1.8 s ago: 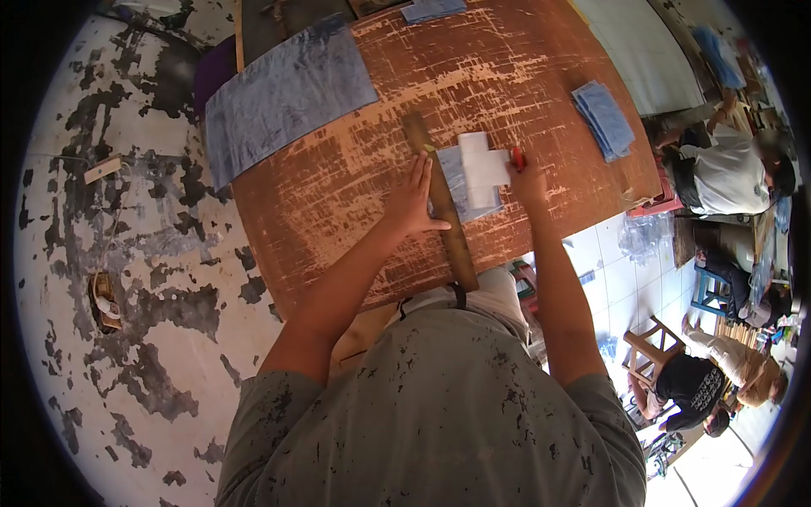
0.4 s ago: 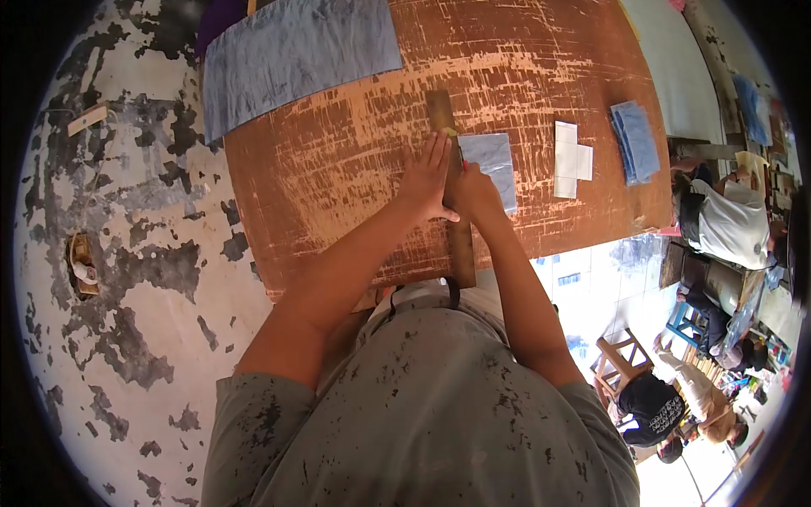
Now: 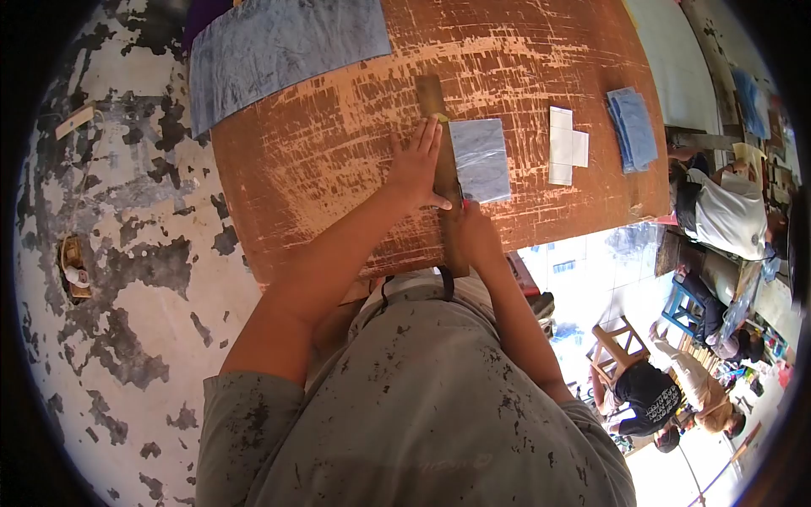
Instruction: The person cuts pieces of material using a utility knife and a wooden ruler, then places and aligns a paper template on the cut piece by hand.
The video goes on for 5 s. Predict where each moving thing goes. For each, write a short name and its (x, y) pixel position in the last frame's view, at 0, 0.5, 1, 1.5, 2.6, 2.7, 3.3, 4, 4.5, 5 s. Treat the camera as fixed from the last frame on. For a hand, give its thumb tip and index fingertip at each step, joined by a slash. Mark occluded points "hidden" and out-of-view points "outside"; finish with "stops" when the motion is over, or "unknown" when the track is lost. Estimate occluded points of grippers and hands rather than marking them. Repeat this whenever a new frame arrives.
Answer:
red utility knife: (465, 203) (475, 209) (453, 138) (465, 214) (460, 170) (463, 192) (466, 149) (463, 197) (473, 204) (455, 137)
right hand: (456, 214)/(469, 216) (463, 219)/(473, 213) (445, 149)/(458, 150) (453, 227)/(467, 223) (447, 189)/(457, 182) (455, 203)/(464, 202) (460, 157)/(467, 162) (450, 209)/(460, 202) (468, 210)/(477, 215) (447, 151)/(457, 150)

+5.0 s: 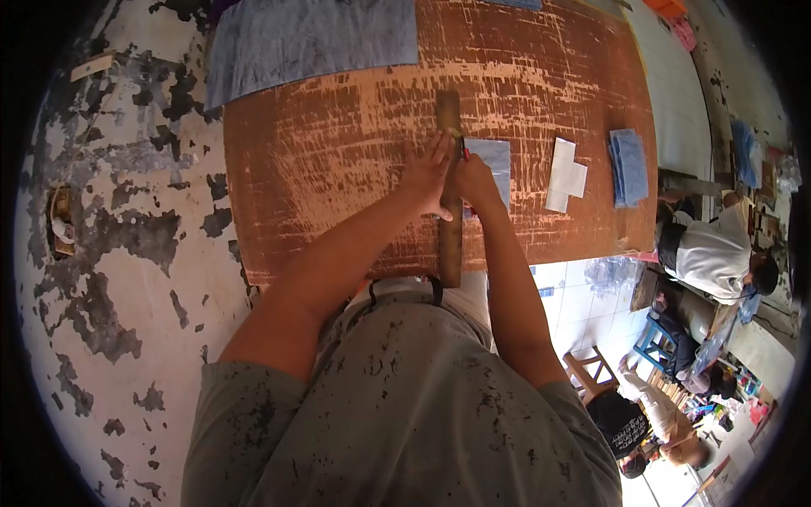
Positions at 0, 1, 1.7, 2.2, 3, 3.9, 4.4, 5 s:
red utility knife: (466, 153) (477, 162) (468, 212) (479, 197) (470, 148) (466, 212) (471, 239) (465, 148)
right hand: (458, 165)/(466, 166) (471, 164)/(475, 170) (456, 221)/(464, 220) (475, 203)/(478, 208) (464, 153)/(471, 164) (453, 215)/(464, 216) (465, 242)/(473, 245) (458, 159)/(468, 159)

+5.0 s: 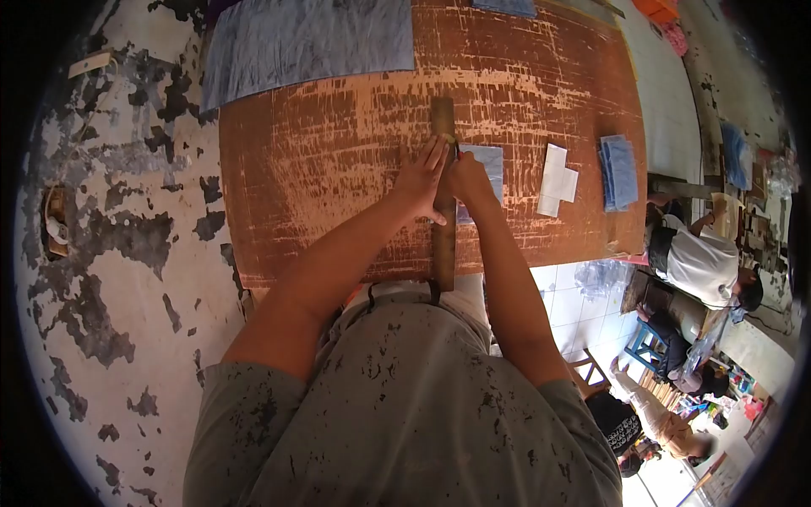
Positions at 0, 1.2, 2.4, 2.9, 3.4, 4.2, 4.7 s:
red utility knife: (459, 153) (470, 178) (462, 242) (460, 153) (460, 200) (473, 188) (460, 165)
right hand: (452, 164)/(462, 165) (464, 182)/(470, 188) (458, 244)/(465, 248) (454, 155)/(461, 163) (449, 206)/(458, 203) (466, 192)/(472, 197) (455, 168)/(460, 174)

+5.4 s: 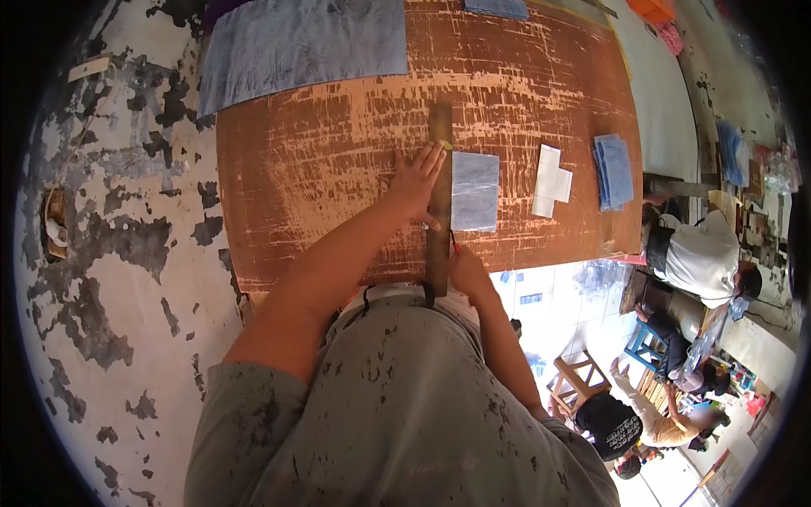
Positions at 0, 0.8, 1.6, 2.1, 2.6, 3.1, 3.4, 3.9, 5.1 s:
wooden ruler: (440, 198) (439, 199) (441, 198) (439, 199) (440, 201) (438, 201) (428, 200) (427, 186) (427, 186)
red utility knife: (455, 248) (454, 180) (466, 233) (454, 164) (453, 226) (498, 219) (496, 208) (554, 205) (654, 194)
blue-grey rectangular plastic piece: (475, 191) (475, 191) (475, 191) (475, 191) (475, 191) (479, 197) (478, 195) (515, 196) (627, 179)
left hand: (433, 234)/(442, 156) (431, 230)/(439, 155) (433, 232)/(441, 153) (433, 230)/(440, 154) (432, 234)/(441, 155) (430, 233)/(443, 154) (421, 231)/(430, 155) (413, 225)/(416, 153) (535, 213)/(509, 172)
right hand: (450, 249)/(456, 255) (440, 192)/(452, 186) (462, 238)/(465, 246) (447, 168)/(455, 175) (447, 229)/(452, 233) (480, 227)/(488, 227) (480, 215)/(500, 211) (529, 213)/(540, 204) (639, 193)/(639, 193)

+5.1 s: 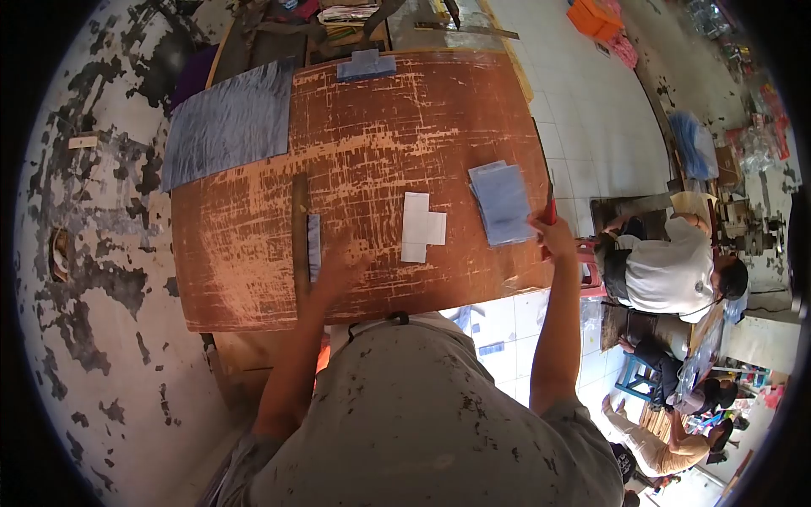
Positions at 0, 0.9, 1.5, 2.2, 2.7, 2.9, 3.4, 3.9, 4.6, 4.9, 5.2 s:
wooden ruler: (300, 243) (300, 243) (300, 243) (300, 243) (299, 240) (300, 243) (293, 238) (272, 246) (266, 252) (263, 253) (257, 250)
red utility knife: (550, 213) (484, 236) (484, 239) (513, 225) (520, 156) (484, 177) (358, 253) (370, 250) stops
blue-grey rectangular plastic piece: (504, 205) (418, 227) (419, 233) (453, 239) (511, 201) stops
narrow blue-grey plastic strip: (314, 247) (314, 247) (314, 247) (314, 247) (314, 247) (314, 247) (314, 247) (314, 247) (299, 245) (299, 261) (289, 305)
left hand: (372, 259)/(350, 225) (376, 220)/(381, 221) (344, 214)/(393, 224) (366, 228)/(400, 239) (314, 262)/(294, 248) (312, 277)/(282, 265) (296, 275)/(285, 266) (261, 271)/(262, 268) (255, 275)/(254, 266) (251, 278)/(249, 266) (259, 297)/(271, 295)
right hand: (528, 217)/(532, 218) (458, 241)/(461, 238) (464, 236)/(467, 241) (489, 236)/(493, 226) (515, 172)/(515, 162) (468, 188)/(472, 171) (360, 263)/(361, 242) (328, 271)/(335, 252) (295, 276)/(310, 252) (301, 283)/(310, 273) (306, 316)/(312, 304)

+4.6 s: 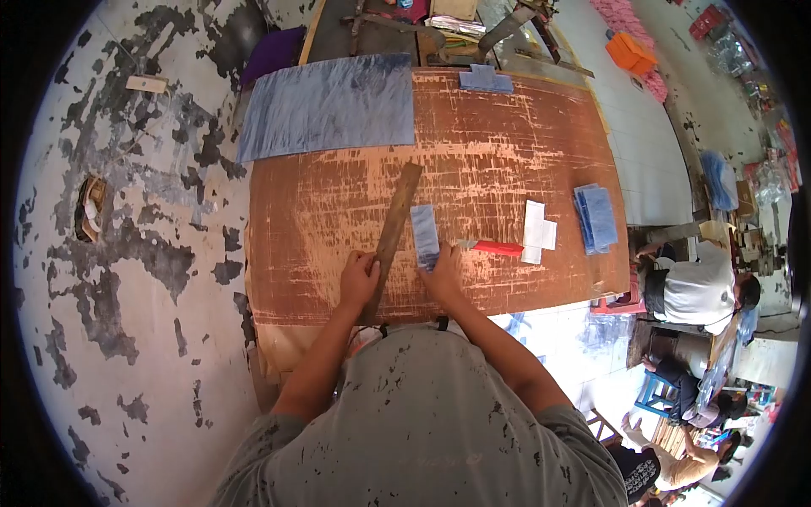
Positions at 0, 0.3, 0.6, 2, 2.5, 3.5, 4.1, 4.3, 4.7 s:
wooden ruler: (390, 240) (391, 240) (395, 235) (395, 235) (395, 238) (393, 222) stops
narrow blue-grey plastic strip: (424, 237) (424, 253) (432, 294) (555, 353) hidden hidden hidden hidden hidden
left hand: (377, 263)/(373, 253) (374, 265)/(371, 253) (414, 282)/(419, 282) (388, 265)/(384, 249) (382, 277)/(382, 280) (400, 286)/(377, 272) stops
right hand: (422, 268)/(442, 244) (432, 274)/(438, 266) (458, 304)/(460, 293) (560, 367)/(562, 375) (487, 357)/(483, 358) (494, 321)/(496, 311) (494, 321)/(496, 313) (493, 319)/(494, 311) (494, 310)/(495, 302)

